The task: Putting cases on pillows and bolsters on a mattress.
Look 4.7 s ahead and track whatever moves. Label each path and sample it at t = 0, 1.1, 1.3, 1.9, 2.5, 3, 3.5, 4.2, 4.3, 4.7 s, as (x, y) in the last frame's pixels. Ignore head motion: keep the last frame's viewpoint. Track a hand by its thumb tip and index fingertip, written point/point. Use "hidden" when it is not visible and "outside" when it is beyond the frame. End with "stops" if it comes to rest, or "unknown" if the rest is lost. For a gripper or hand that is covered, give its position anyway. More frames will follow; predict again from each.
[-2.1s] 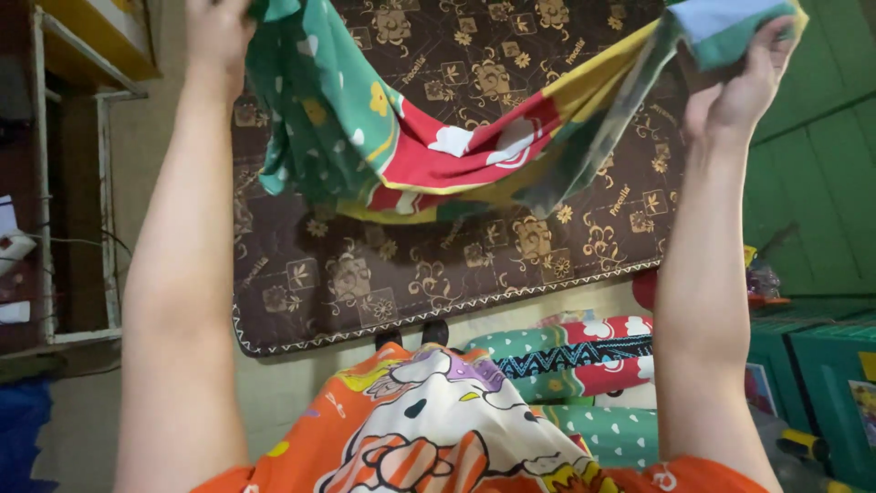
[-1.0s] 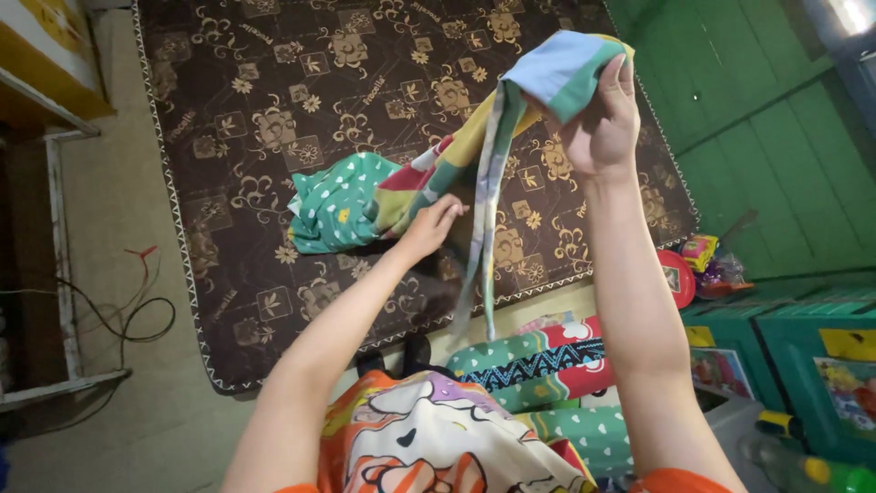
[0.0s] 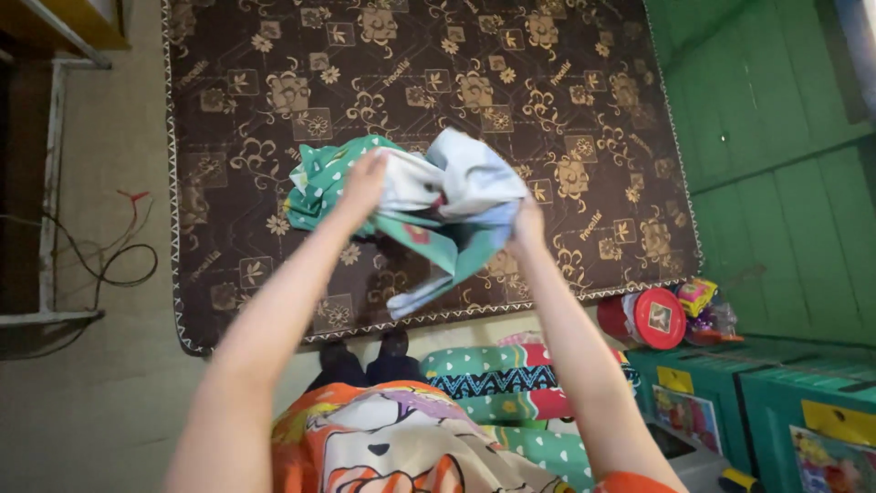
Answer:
colorful patterned bed sheet: (418, 199) (303, 259) (327, 275) (489, 48) (483, 77) (412, 106) (406, 96) (410, 97) (410, 97) (404, 103)
left hand: (385, 156)/(389, 153) (108, 153)/(124, 170) (163, 166)/(176, 184) outside (352, 160)/(362, 137) (398, 235)/(404, 233) (414, 207)/(416, 209) (404, 152)/(415, 169) (396, 155)/(405, 173) (400, 207)/(408, 206)
right hand: (524, 193)/(505, 188) (479, 306)/(494, 284) (470, 316)/(480, 301) outside (529, 133)/(525, 122) (477, 123)/(477, 109) (468, 106)/(470, 84) (437, 206)/(448, 210) (462, 206)/(479, 200) (457, 191)/(458, 187)

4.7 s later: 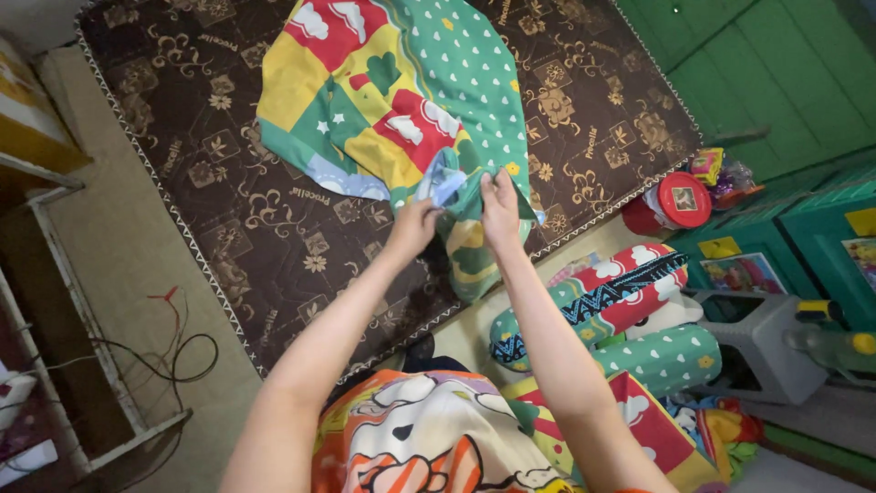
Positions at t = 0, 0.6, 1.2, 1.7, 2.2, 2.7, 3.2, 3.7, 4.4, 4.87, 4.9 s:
colorful patterned bed sheet: (404, 116) (395, 162) (371, 195) (385, 199) (358, 179) outside (415, 141) (411, 155) (278, 178) (238, 175) (233, 172)
left hand: (436, 211)/(441, 206) (189, 232)/(171, 210) (84, 304)/(76, 297) (189, 326)/(185, 328) (178, 246)/(210, 234) outside (268, 274)/(263, 259) (334, 255)/(339, 231) (75, 227)/(69, 198) (119, 270)/(120, 211) (114, 267)/(106, 205)
right hand: (486, 174)/(482, 170) (649, 197)/(644, 188) (584, 265)/(577, 226) (590, 222)/(584, 223) (559, 211)/(536, 206) (697, 35)/(662, 27) (551, 188)/(559, 182) (386, 236)/(373, 216) (401, 226)/(421, 191) (173, 235)/(148, 208) (168, 229)/(146, 205)

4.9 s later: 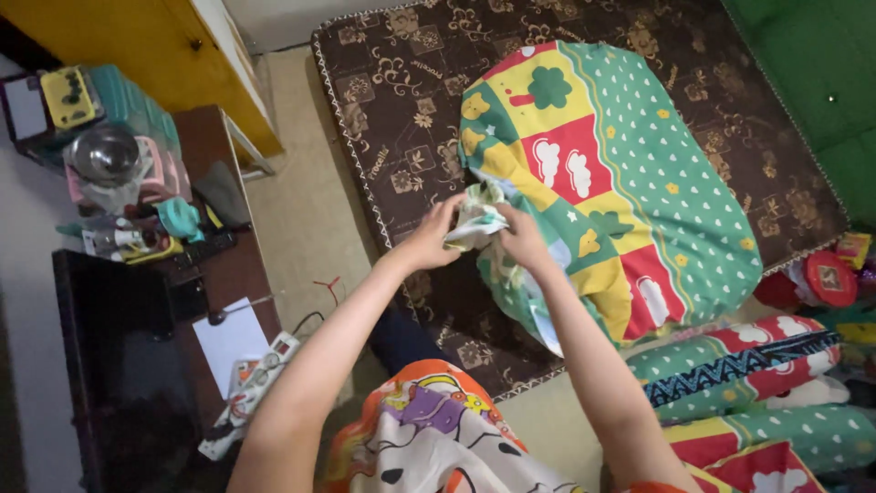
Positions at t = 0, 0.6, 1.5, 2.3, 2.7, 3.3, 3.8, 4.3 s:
colorful patterned bed sheet: (602, 192) (587, 144) (560, 128) (516, 54) (538, 62) (533, 64) (515, 75) (492, 44)
left hand: (459, 252)/(471, 200) (502, 186)/(520, 169) outside (444, 21)/(443, 27) (451, 53)/(461, 50) outside outside (407, 12)/(421, 5)
right hand: (501, 228)/(487, 204) (552, 130)/(529, 120) (657, 289)/(670, 285) (425, 46)/(454, 38) (507, 49)/(515, 43) (604, 164)/(603, 162) (555, 223)/(567, 229) (430, 41)/(434, 39)

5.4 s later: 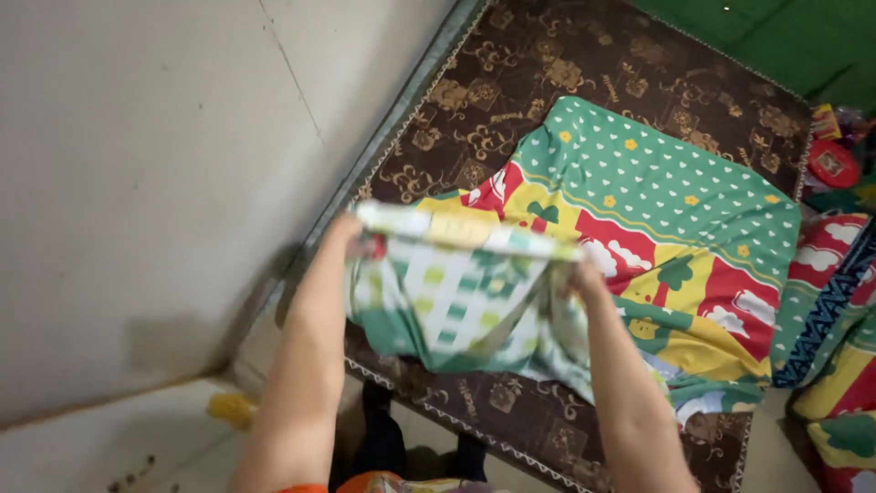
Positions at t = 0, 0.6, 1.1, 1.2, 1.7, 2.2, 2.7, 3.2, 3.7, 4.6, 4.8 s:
colorful patterned bed sheet: (582, 253) (547, 172) (513, 236) (508, 241) (460, 236) (420, 250) (419, 258) (419, 258) (427, 257) (407, 253) (396, 258)
left hand: (378, 211)/(383, 212) (389, 67)/(380, 19) (299, 244)/(297, 209) (299, 254)/(298, 223) (313, 277)/(309, 267) (289, 300)/(286, 309) (283, 293)/(283, 296) (263, 292)/(264, 290) (338, 260)/(327, 268) (276, 321)/(283, 321) (269, 317)/(276, 315)
right hand: (572, 254)/(568, 258) (635, 180)/(646, 158) (481, 327)/(477, 301) (459, 338)/(461, 312) (393, 310)/(388, 298) (325, 298)/(320, 294) (301, 306)/(296, 296) (306, 306)/(306, 305) (363, 294)/(363, 297) (327, 362)/(325, 366) (300, 290)/(297, 289)

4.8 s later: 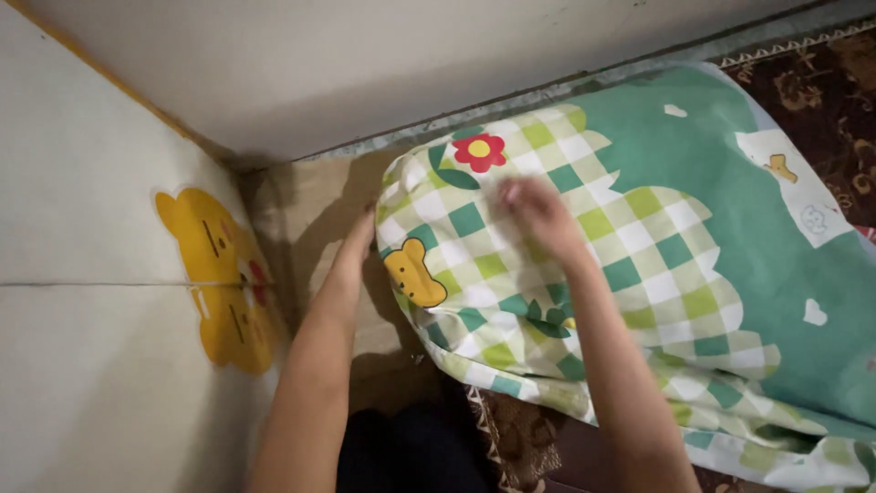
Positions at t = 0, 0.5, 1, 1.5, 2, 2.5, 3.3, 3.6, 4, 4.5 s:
colorful patterned bed sheet: (643, 267) (648, 263) (637, 261) (625, 253) (630, 238) (624, 248) (611, 269) (616, 297) (619, 312) (623, 303)
left hand: (382, 200)/(387, 205) (390, 180)/(391, 183) (397, 225)/(399, 227) (412, 173)/(407, 163) (388, 158)/(405, 146) (392, 194)/(395, 196) (422, 288)/(419, 284) (412, 281)/(408, 280) (418, 279)/(416, 268) (402, 267)/(398, 263)
right hand: (510, 198)/(501, 193) (598, 216)/(598, 206) (597, 262)/(597, 259) (528, 150)/(528, 128) (527, 115)/(518, 108) (529, 121)/(533, 102) (474, 359)/(501, 304) (472, 388)/(488, 351) (461, 407)/(467, 398) (457, 412)/(461, 390)

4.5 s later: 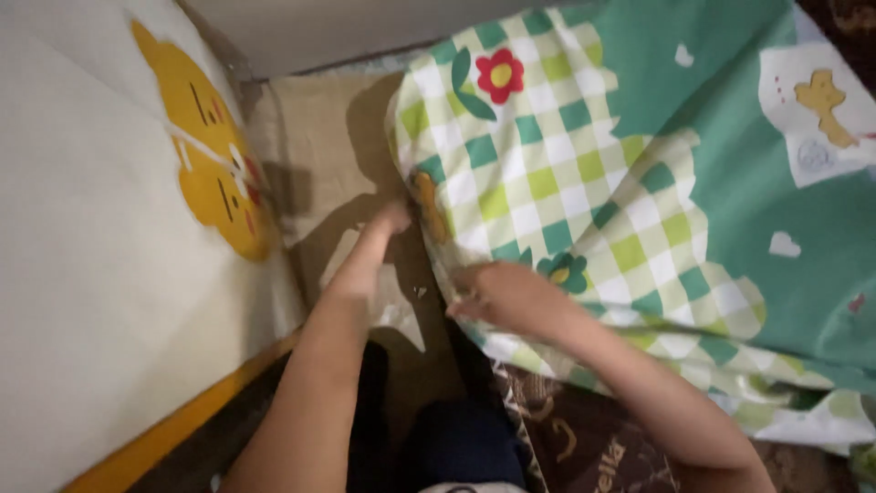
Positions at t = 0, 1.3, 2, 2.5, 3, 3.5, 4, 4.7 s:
colorful patterned bed sheet: (637, 212) (607, 174) (613, 150) stops
metal safety pin: hidden hidden outside outside outside (395, 11) outside outside
left hand: (402, 193)/(398, 190) (397, 124)/(394, 124) (451, 90)/(412, 62) (453, 90)/(411, 67) (455, 89)/(413, 65) (456, 90)/(414, 70) (456, 88)/(413, 66) (442, 103)/(410, 66)
right hand: (453, 310)/(458, 293) (578, 4)/outside outside/(434, 7) (427, 4)/(430, 15) (432, 7)/(431, 10) (427, 41)/(434, 43) (440, 35)/(437, 27) (426, 55)/(432, 49)

